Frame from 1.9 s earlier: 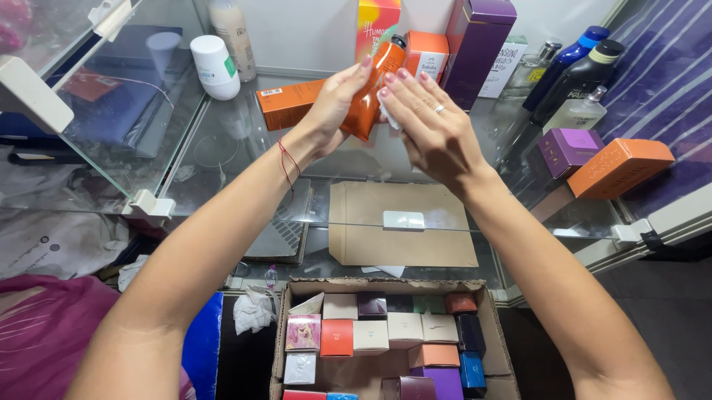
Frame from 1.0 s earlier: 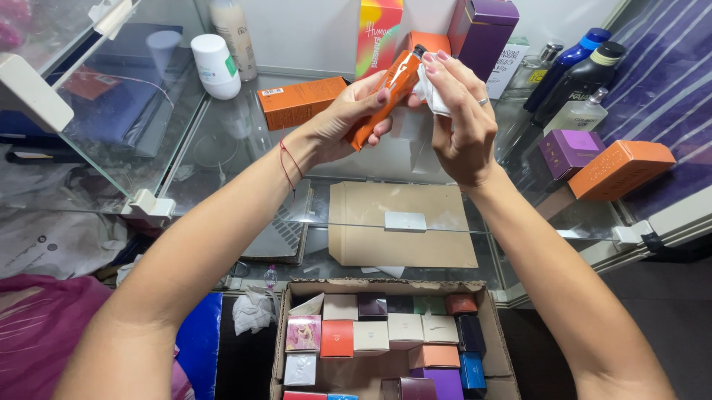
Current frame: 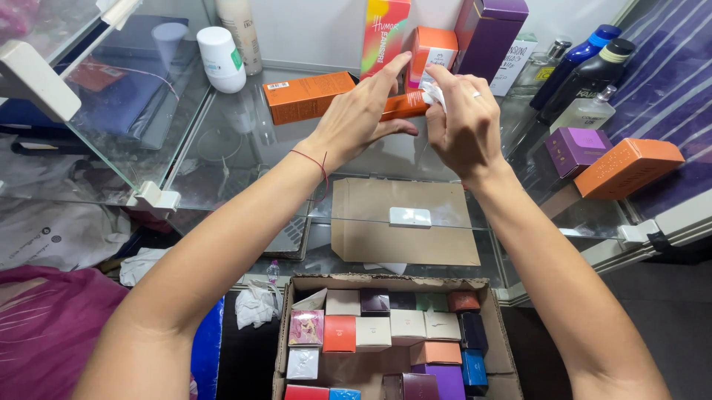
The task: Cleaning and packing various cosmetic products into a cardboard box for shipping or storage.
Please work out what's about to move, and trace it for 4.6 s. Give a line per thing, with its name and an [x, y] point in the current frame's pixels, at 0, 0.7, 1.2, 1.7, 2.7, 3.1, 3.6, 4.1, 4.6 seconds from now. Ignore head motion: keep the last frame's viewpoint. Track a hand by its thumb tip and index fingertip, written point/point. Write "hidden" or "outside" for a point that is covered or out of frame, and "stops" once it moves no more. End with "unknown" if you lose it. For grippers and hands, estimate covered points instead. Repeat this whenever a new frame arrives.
orange tube with black cap: [403, 106] [411, 107] [438, 83] [456, 72] [459, 70] [466, 67] [465, 69] [461, 72] [428, 92]
tall orange Tukumã carton: [308, 97] [308, 97] [328, 95] [359, 95] [379, 93] [379, 87] [378, 85] [377, 84] [377, 98]
white cleaning wipe: [433, 94] [413, 140] stops
left hand: [420, 132]/[408, 55] [397, 93]/[390, 34] [342, 136]/[322, 84] [347, 112]/[376, 82] [368, 113]/[386, 68] [377, 104]/[387, 46] [375, 95]/[391, 45] [382, 98]/[388, 44] [395, 111]/[410, 72]
right hand: [445, 101]/[432, 70] [396, 124]/[426, 67] [426, 92]/[465, 62] [454, 86]/[495, 57] [456, 83]/[498, 58] [467, 86]/[508, 59] [472, 82]/[509, 54] [477, 80]/[509, 54] [428, 92]/[454, 65]

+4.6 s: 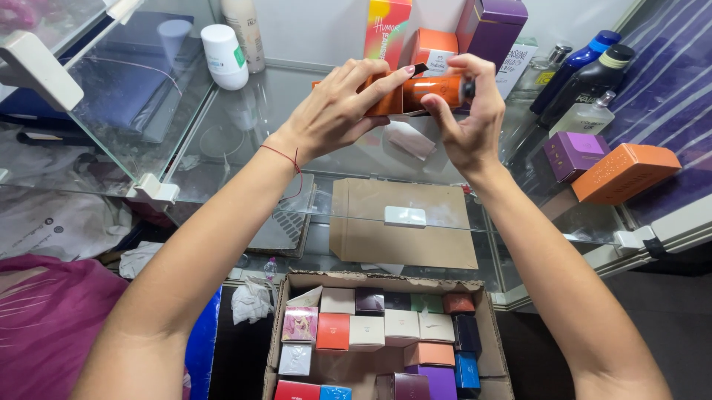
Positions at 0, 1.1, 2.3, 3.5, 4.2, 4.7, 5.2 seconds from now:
tall orange Tukumã carton: [374, 97] [376, 93] [378, 88] [355, 78] [387, 99] [385, 115] [354, 98]
white cleaning wipe: [409, 139] [409, 139] [409, 139] [404, 133] [440, 50] [388, 72] [351, 91]
left hand: [393, 111]/[408, 72] [389, 104]/[396, 75] [392, 105]/[392, 60] [372, 72]/[348, 31] [401, 118]/[379, 45] [402, 126]/[393, 86] [347, 58]/[382, 78]
right hand: [425, 92]/[451, 66] [411, 92]/[427, 77] [398, 114]/[400, 82] [380, 132]/[404, 105] [456, 52]/[455, 35] [409, 86]/[383, 67] [377, 109]/[353, 83]

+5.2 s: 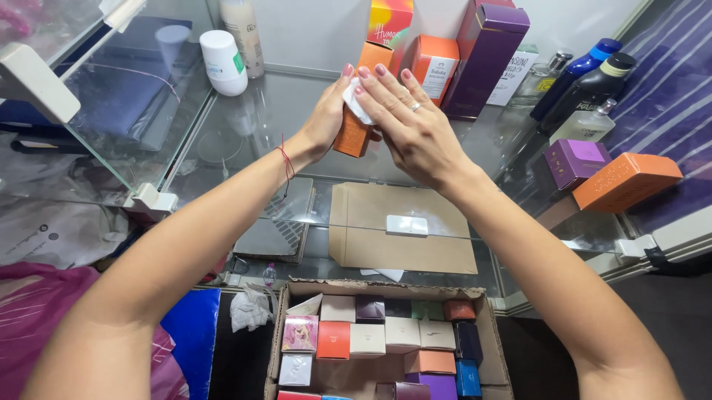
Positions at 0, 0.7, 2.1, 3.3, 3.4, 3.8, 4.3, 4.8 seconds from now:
tall orange Tukumã carton: [358, 106] [364, 117] [366, 83] [377, 74] [378, 73] [363, 59] [335, 46] [319, 48]
white cleaning wipe: [356, 99] [380, 78] [368, 97] [378, 137] [380, 137] [378, 131] [392, 109] [394, 109]
left hand: [351, 65]/[386, 84] [363, 68]/[393, 112] [350, 55]/[391, 91] [394, 106]/[367, 54] [394, 104]/[367, 53] [387, 91]/[354, 49] [367, 71]/[323, 26] [357, 71]/[303, 28]
right hand: [381, 116]/[357, 90] [408, 92]/[381, 65] [388, 129]/[353, 116] [377, 124]/[385, 128] [382, 128]/[403, 132] [376, 105]/[373, 118] [389, 96]/[383, 94] [395, 96]/[389, 97]

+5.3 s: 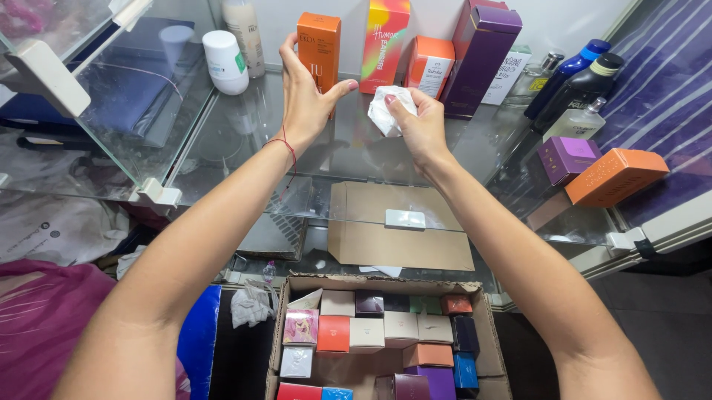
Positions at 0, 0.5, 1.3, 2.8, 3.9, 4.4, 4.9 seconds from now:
tall orange Tukumã carton: [319, 51] [315, 48] [346, 35] stops
white cleaning wipe: [389, 110] [390, 110] [382, 116] [388, 99] [385, 93] [382, 98] [389, 88]
left hand: [357, 81]/[303, 37] [341, 56]/[298, 32] [321, 84]/[310, 61] [400, 102]/[384, 96] [382, 78]/[379, 74] [382, 77]/[378, 77] [388, 88]/[390, 86]
right hand: [387, 97]/[383, 97] [387, 96]/[384, 96] [377, 106]/[376, 110] [394, 85]/[400, 77] [382, 94]/[399, 69] [377, 97]/[383, 97] [380, 93]/[390, 90]

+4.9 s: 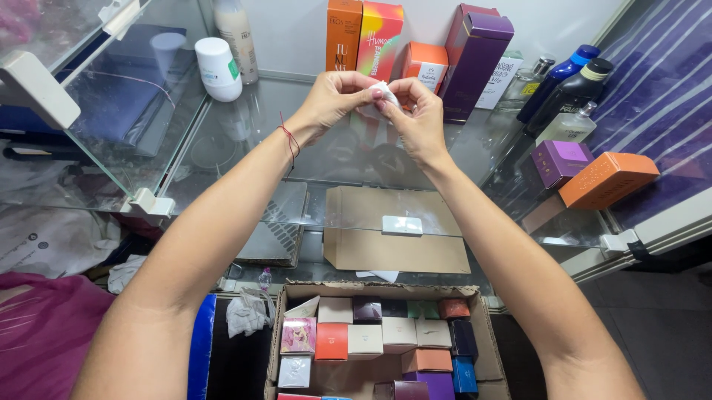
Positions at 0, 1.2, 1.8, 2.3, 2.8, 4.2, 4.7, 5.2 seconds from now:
white cleaning wipe: [383, 93] [389, 112] [455, 154] [452, 152] [451, 153] [444, 161] stops
maroon and pink carton: [408, 391] [408, 391] [408, 391] [408, 391] [408, 391] [408, 391] [411, 389] [407, 375]
left hand: [382, 93]/[384, 91] [381, 110]/[361, 121] [379, 147]/[361, 147] [366, 144]/[353, 151] [364, 145]/[352, 152] [380, 211]/[387, 217] outside/[422, 357] [414, 375]/[421, 328]
right hand: [374, 98]/[384, 95] [391, 115]/[378, 104] [471, 156]/[438, 151] [470, 159]/[439, 149] [470, 159]/[440, 148] [426, 161]/[423, 152] [425, 156]/[425, 147] [426, 155]/[424, 145]

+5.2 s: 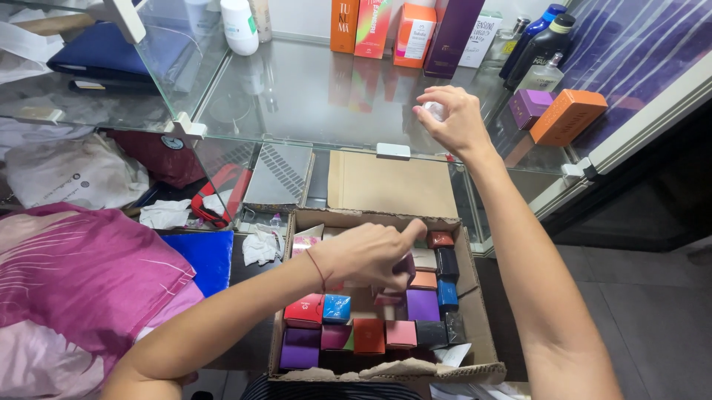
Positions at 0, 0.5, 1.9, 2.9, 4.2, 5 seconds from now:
maroon and pink carton: [397, 276] [363, 85] [377, 73] [372, 70] [372, 71] [366, 66]
left hand: [403, 278]/[410, 244] [379, 47]/[346, 12] [423, 97]/[407, 63] [412, 77]/[418, 64] [418, 87]/[419, 54] [400, 75]/[410, 45]
right hand: [417, 105]/[417, 97] [415, 105]/[416, 102] [408, 75]/[406, 66] [440, 73]/[423, 65] [409, 83]/[410, 66] [458, 49]/[445, 49]

